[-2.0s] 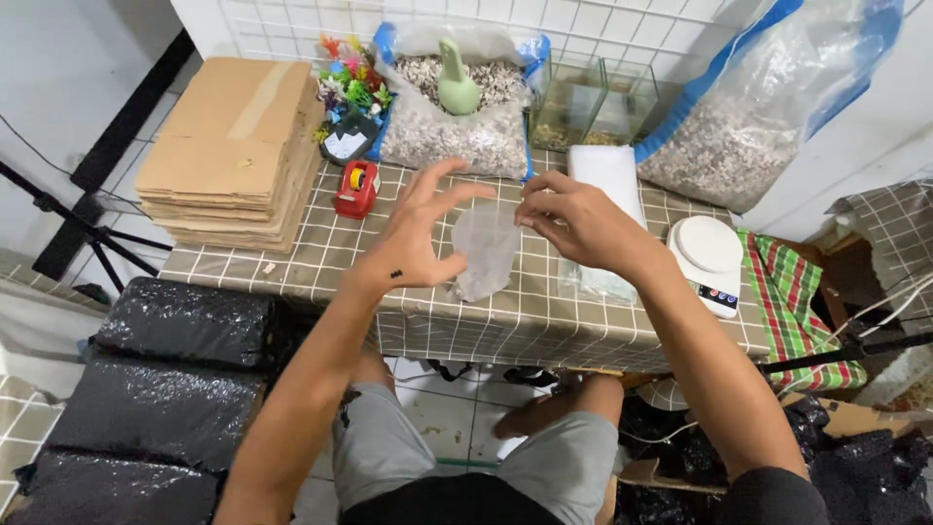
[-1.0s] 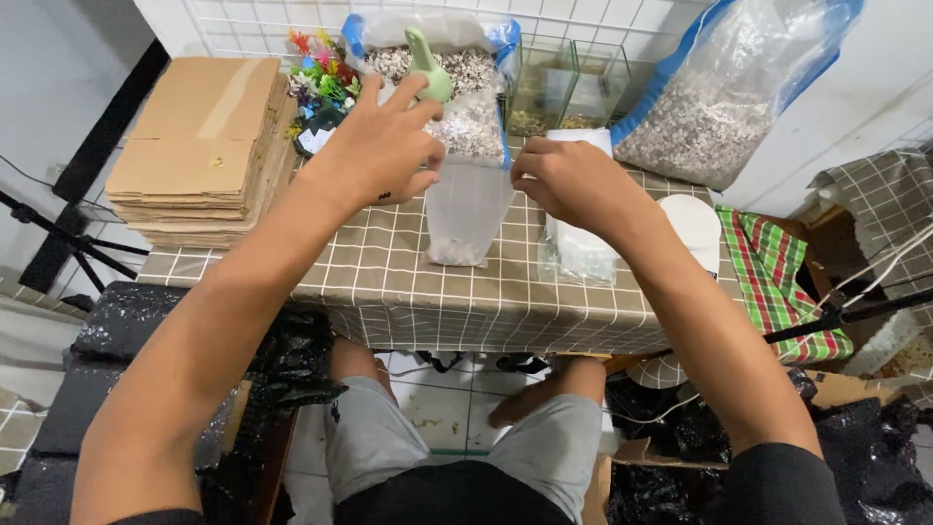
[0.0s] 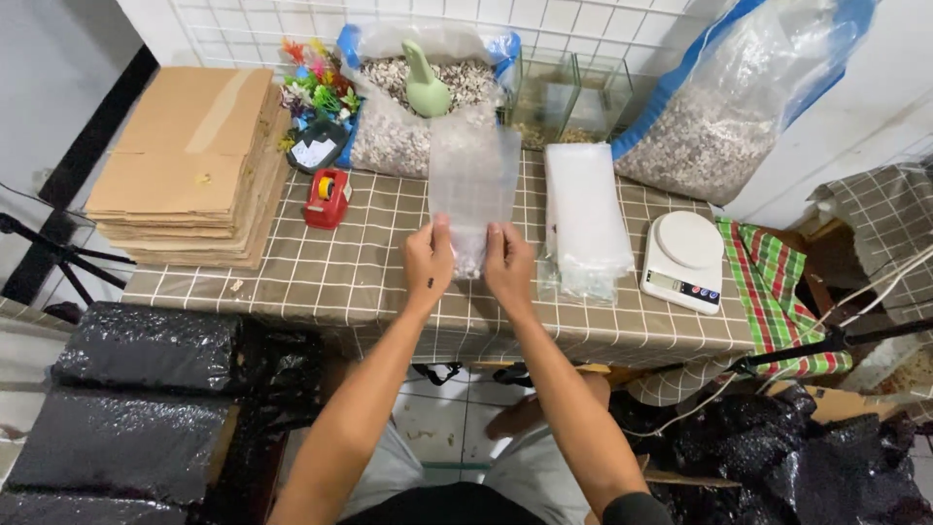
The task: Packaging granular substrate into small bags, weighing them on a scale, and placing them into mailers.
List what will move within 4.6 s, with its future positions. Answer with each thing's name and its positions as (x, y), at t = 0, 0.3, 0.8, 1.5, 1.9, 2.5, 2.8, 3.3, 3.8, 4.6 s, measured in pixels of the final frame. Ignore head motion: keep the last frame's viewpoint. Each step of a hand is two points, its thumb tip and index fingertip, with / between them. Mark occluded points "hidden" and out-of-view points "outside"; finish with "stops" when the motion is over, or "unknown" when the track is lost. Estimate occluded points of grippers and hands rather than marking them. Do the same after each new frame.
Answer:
small clear bag of granules: (471, 211) (463, 207) (482, 242) (473, 219) (487, 293) (490, 307) (480, 314) (466, 300) (465, 260) (479, 241)
left hand: (442, 219)/(449, 248) (429, 218)/(437, 259) (452, 238)/(445, 240) (446, 228)/(456, 216) (465, 278)/(443, 298) (460, 263)/(459, 231) (451, 259)/(457, 241) (432, 250)/(440, 240) (437, 217)/(448, 213) (452, 249)/(456, 211)
right hand: (492, 224)/(484, 246) (496, 224)/(488, 255) (533, 220)/(516, 250) (485, 254)/(485, 231) (513, 250)/(516, 270) (505, 245)/(517, 265) (562, 253)/(535, 267) (485, 270)/(505, 219) (475, 232)/(486, 202) (491, 241)/(501, 204)

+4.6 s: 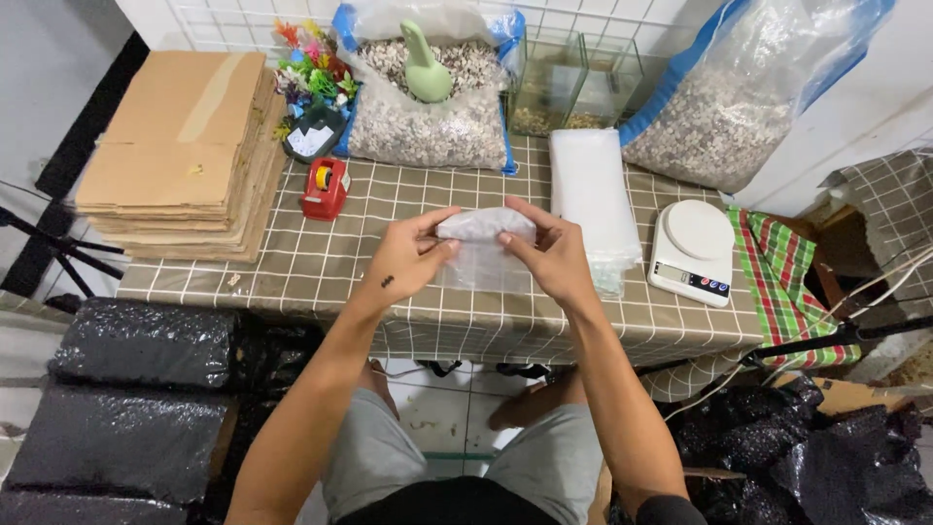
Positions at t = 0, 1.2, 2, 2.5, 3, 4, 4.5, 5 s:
small clear bag of granules: (484, 241) (471, 244) (475, 254) (476, 250) (474, 253) (467, 257) (481, 256) (471, 257)
left hand: (457, 248)/(460, 208) (461, 246)/(467, 213) (451, 282)/(472, 245) (451, 248)/(466, 237) (452, 237)/(460, 234) (453, 265)/(462, 242) (467, 274)/(471, 253) (465, 274)/(467, 257)
right hand: (497, 240)/(507, 201) (483, 252)/(478, 215) (490, 286)/(480, 247) (487, 263)/(476, 235) (493, 247)/(489, 232) (489, 264)/(488, 258) (488, 269)/(490, 255) (485, 281)/(476, 249)

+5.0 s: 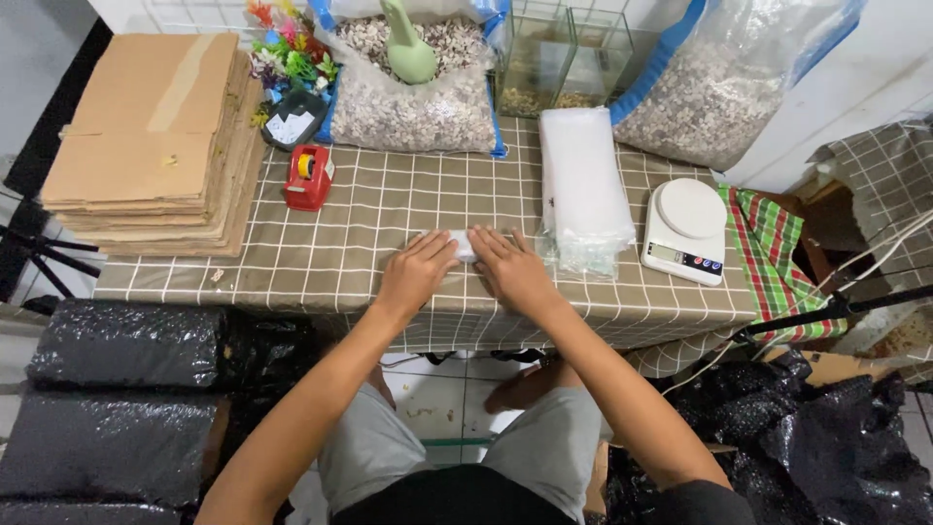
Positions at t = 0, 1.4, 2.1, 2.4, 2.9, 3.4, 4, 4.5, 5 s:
small clear bag of granules: (462, 245) (443, 176) (449, 180) stops
left hand: (457, 262)/(458, 245) (434, 157)/(427, 160) (444, 198)/(448, 163) (444, 208)/(446, 168) (404, 237)/(376, 200) (412, 288)/(370, 247) (427, 249)/(391, 217) (436, 250)/(393, 218) (514, 250)/(519, 236)
right hand: (477, 269)/(467, 236) (456, 181)/(449, 156) (456, 199)/(451, 160) (454, 208)/(452, 166) (487, 252)/(495, 210) (486, 274)/(501, 237) (443, 263)/(458, 223) (446, 277)/(461, 237) (640, 395)/(632, 377)

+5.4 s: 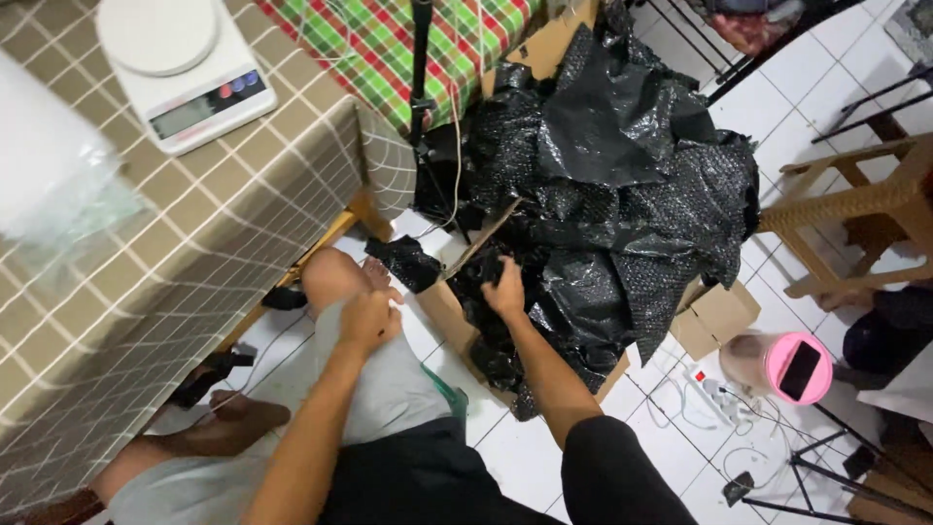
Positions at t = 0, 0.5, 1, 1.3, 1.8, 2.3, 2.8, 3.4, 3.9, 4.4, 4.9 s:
black plastic bag: (478, 280) (534, 297) (340, 333) (190, 411) outside outside outside outside outside outside outside
left hand: (402, 312)/(401, 304) (421, 307)/(417, 301) (314, 314)/(293, 279) (85, 434)/(61, 421) outside outside outside outside outside outside outside
right hand: (490, 283)/(499, 259) (560, 285)/(557, 283) (412, 347)/(424, 369) (339, 363)/(317, 374) outside outside (51, 453)/outside outside outside outside outside

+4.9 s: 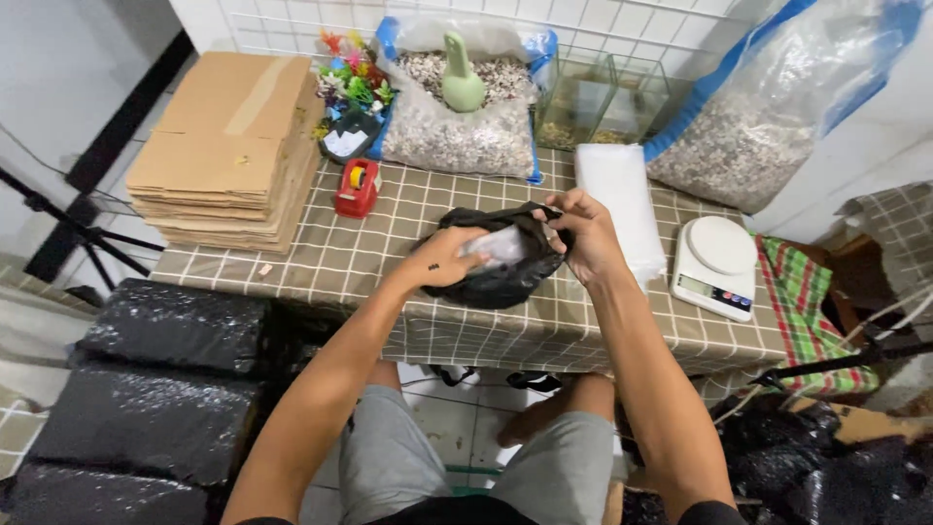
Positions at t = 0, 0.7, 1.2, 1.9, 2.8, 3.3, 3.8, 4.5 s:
black plastic bag: (493, 267) (529, 227) (503, 238) (507, 231) (491, 246) (481, 269) stops
left hand: (486, 252)/(492, 245) (498, 222)/(502, 192) (446, 190)/(443, 162) (522, 217)/(511, 130) (505, 224)/(485, 175) (482, 248)/(477, 266) (482, 266)/(471, 266) (478, 257)/(462, 257)
right hand: (547, 223)/(564, 208) (568, 175)/(570, 168) (564, 222)/(574, 208) (525, 171)/(523, 157) (490, 213)/(484, 219) (487, 249)/(493, 233) (491, 253)/(496, 242) (496, 255)/(503, 257)

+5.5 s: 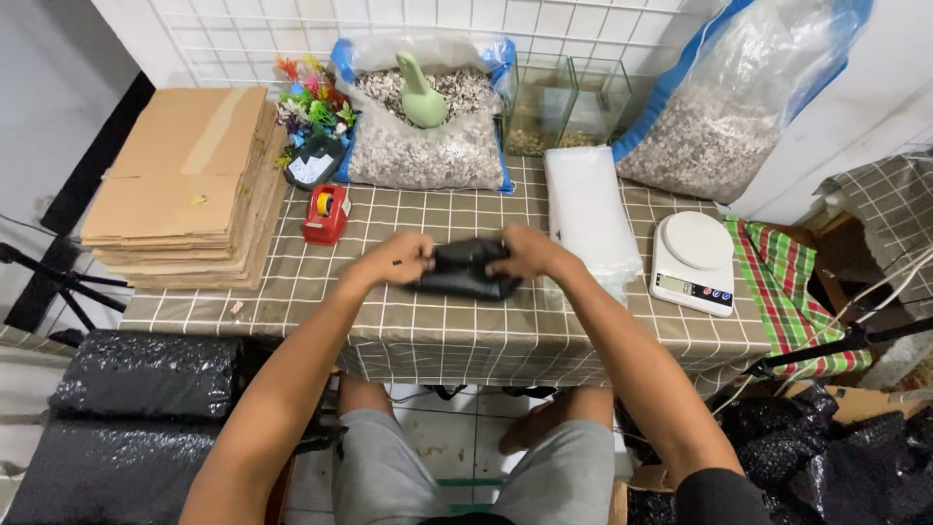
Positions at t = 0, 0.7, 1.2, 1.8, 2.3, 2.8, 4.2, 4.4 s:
black plastic bag: (464, 270) (465, 220) stops
left hand: (429, 258)/(426, 260) (454, 217)/(447, 190) (459, 216)/(455, 195) (458, 217)/(454, 200) (459, 218)/(455, 203) (460, 218)/(455, 204) (454, 235)/(457, 203) (450, 232)/(456, 203)
right hand: (491, 267)/(490, 245) (476, 216)/(485, 190) (465, 219)/(474, 193) (464, 219)/(472, 198) (464, 220)/(471, 201) (464, 219)/(472, 201) (475, 238)/(473, 202) (475, 239)/(475, 202)

